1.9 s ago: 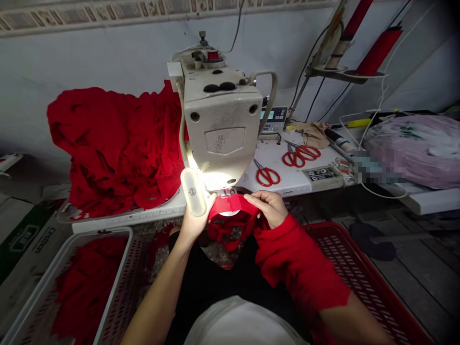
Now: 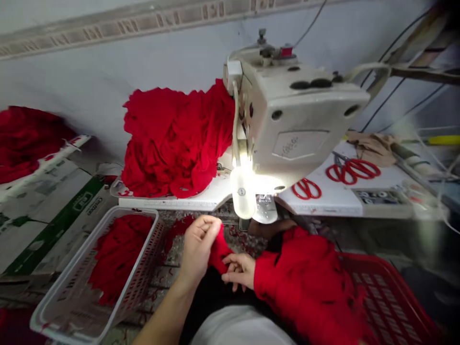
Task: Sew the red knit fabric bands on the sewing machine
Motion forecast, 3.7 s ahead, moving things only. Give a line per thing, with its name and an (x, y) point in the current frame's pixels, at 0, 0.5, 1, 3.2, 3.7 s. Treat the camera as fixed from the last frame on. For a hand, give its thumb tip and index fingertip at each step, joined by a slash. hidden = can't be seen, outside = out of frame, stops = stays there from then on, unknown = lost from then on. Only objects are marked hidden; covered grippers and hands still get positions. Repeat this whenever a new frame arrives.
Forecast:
red knit fabric piece: (220, 251) (218, 254) (249, 248) (257, 224) (253, 227)
left hand: (219, 223)/(219, 230) (209, 225)/(208, 221) (244, 234)/(246, 229) (245, 219)/(244, 223) (242, 233)/(236, 238)
right hand: (220, 274)/(220, 261) (226, 260)/(228, 260) (242, 265)/(245, 264) (285, 217)/(283, 217) (250, 243)/(248, 228)

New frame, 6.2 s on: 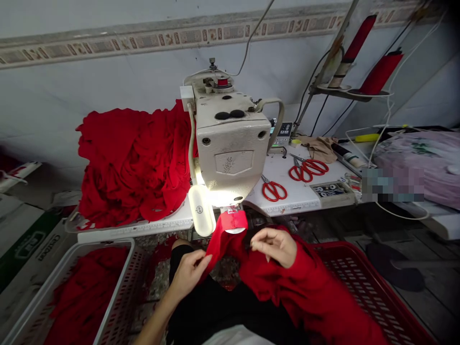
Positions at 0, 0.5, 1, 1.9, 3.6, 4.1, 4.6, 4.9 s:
red knit fabric piece: (230, 235) (233, 264) (237, 265) (234, 271) (236, 230) (219, 234) (240, 290) (240, 280)
left hand: (211, 255)/(206, 269) (224, 272)/(228, 276) (199, 250)/(207, 243) (230, 259)/(228, 264) (218, 218)/(221, 217) (200, 228)/(202, 235) (247, 278)/(249, 266) (235, 263)/(232, 268)
right hand: (252, 244)/(251, 244) (223, 281)/(228, 276) (258, 244)/(261, 253) (235, 256)/(241, 262) (254, 219)/(255, 223) (226, 250)/(227, 246) (237, 307)/(253, 313) (243, 264)/(245, 270)

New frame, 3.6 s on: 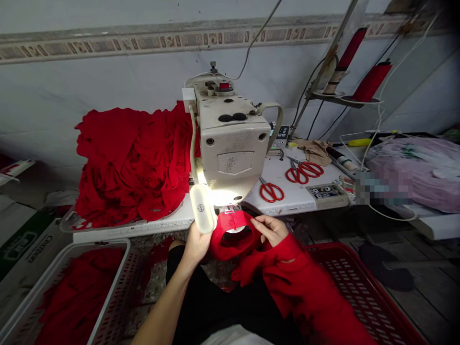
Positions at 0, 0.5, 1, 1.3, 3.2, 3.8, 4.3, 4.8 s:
red knit fabric piece: (234, 230) (218, 233) (238, 289) (239, 279) (220, 249) hidden hidden hidden
red knit fabric piece: hidden hidden hidden hidden hidden (121, 166) (102, 157) (192, 265)
left hand: (217, 218)/(220, 217) (199, 227)/(200, 235) (245, 277)/(247, 265) (234, 261)/(230, 267) (218, 256)/(219, 261) (121, 183)/(121, 182) (79, 162)/(76, 169) (183, 227)/(183, 236)
right hand: (252, 219)/(253, 223) (225, 249)/(225, 246) (235, 305)/(250, 311) (241, 263)/(243, 269) (230, 244)/(228, 250) unknown

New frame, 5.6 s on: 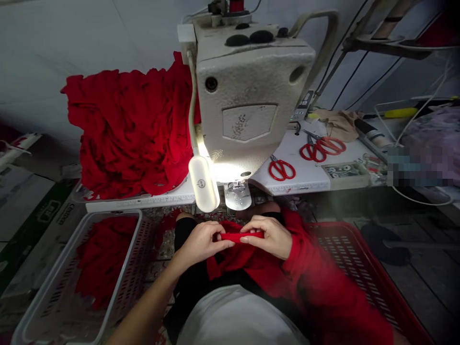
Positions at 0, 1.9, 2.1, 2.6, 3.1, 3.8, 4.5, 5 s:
red knit fabric piece: (234, 247) (241, 223) (235, 223) (241, 229) (248, 269) (238, 243) (242, 220) (243, 217)
left hand: (234, 240)/(228, 240) (221, 198)/(222, 197) (213, 217)/(210, 224) (233, 239)/(230, 246) (255, 269)/(247, 262) (228, 224)/(232, 216) (227, 194)/(222, 198) unknown
right hand: (239, 240)/(238, 233) (257, 197)/(258, 207) (261, 207)/(256, 207) (239, 231)/(234, 226) (245, 274)/(258, 270) (250, 222)/(250, 229) (255, 194)/(255, 201) (260, 193)/(260, 201)

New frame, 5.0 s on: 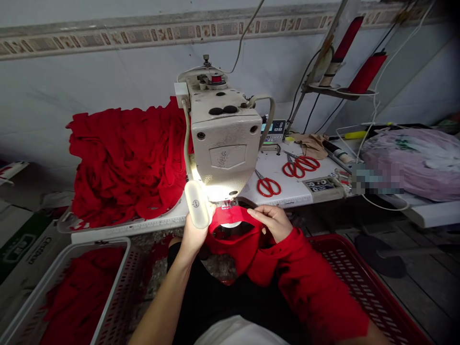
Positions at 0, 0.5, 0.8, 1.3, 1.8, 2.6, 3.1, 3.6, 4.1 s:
red knit fabric piece: (236, 235) (229, 235) (227, 250) (249, 261) (248, 248) (230, 258) (230, 244) (235, 229) (228, 228)
right hand: (250, 210)/(251, 218) (215, 293)/(213, 283) (223, 269)/(226, 268) (265, 230)/(267, 239) (283, 203)/(284, 206) (238, 243)/(239, 249) (240, 221)/(242, 227) (246, 204)/(248, 210) (253, 217)/(252, 215)

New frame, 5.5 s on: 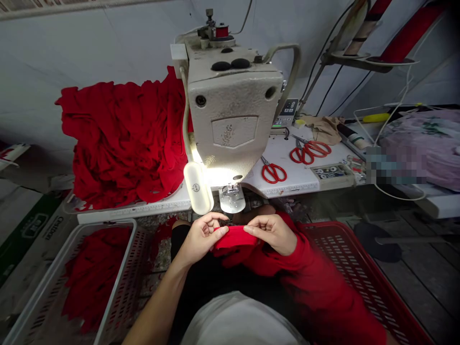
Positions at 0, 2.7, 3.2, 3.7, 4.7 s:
red knit fabric piece: hidden (99, 141) (86, 142) (159, 231) (231, 247)
left hand: (227, 228)/(228, 222) (106, 147)/(105, 145) (81, 136)/(80, 134) (150, 209)/(155, 198) (230, 249)/(224, 249)

